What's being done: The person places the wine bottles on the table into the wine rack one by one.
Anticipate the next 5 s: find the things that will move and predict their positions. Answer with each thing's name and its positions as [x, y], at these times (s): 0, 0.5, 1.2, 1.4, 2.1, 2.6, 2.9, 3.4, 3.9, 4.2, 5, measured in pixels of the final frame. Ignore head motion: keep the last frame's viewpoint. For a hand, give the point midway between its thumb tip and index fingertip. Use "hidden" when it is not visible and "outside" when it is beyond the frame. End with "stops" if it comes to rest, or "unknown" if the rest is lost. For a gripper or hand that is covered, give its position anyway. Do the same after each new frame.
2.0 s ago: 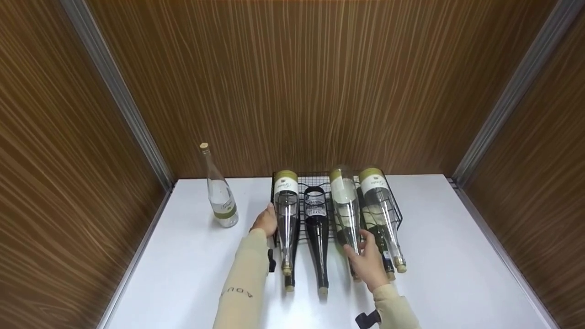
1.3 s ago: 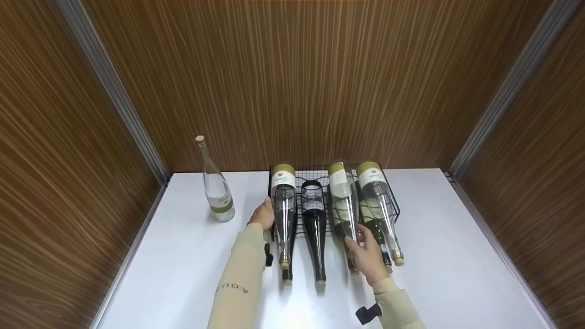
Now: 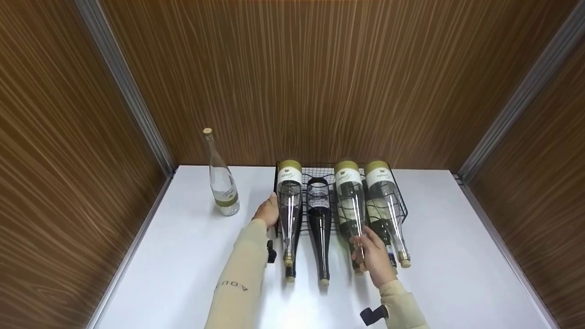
left hand: [279, 194] [280, 193] [281, 194] [281, 194] [280, 194] [281, 195] [281, 197] [281, 201] [269, 197] [254, 187] [217, 158]
right hand: [368, 227] [361, 228] [362, 229] [361, 229] [361, 229] [363, 229] [364, 229] [376, 224] [418, 198] [418, 192] [404, 195]

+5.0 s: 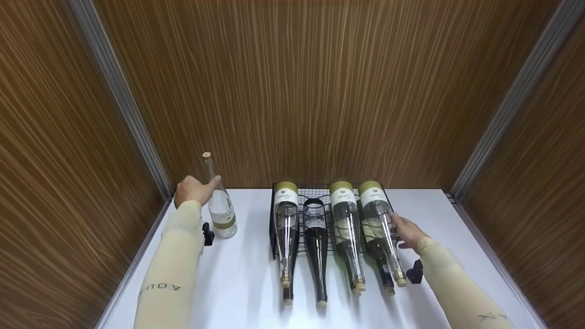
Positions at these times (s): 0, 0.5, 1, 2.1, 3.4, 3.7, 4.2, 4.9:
clear wine bottle with white and gold label: [220, 204] [220, 204] [220, 203] [221, 212] [222, 239] [223, 243] [223, 247] [229, 253]
left hand: [216, 182] [206, 171] [215, 164] [218, 176] [224, 210] [224, 215] [224, 219] [234, 231]

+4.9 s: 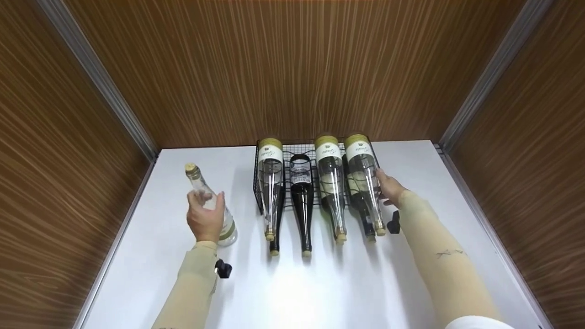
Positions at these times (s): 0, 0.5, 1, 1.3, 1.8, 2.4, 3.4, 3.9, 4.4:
clear wine bottle with white and gold label: [214, 211] [214, 213] [215, 212] [216, 212] [223, 204] [228, 200] [269, 210] [276, 207] [275, 208]
left hand: [217, 190] [226, 208] [229, 216] [230, 216] [233, 215] [230, 211] [252, 203] [263, 197] [265, 193]
right hand: [382, 171] [389, 177] [393, 193] [396, 192] [413, 174] [423, 154] [369, 160] [325, 188] [312, 211]

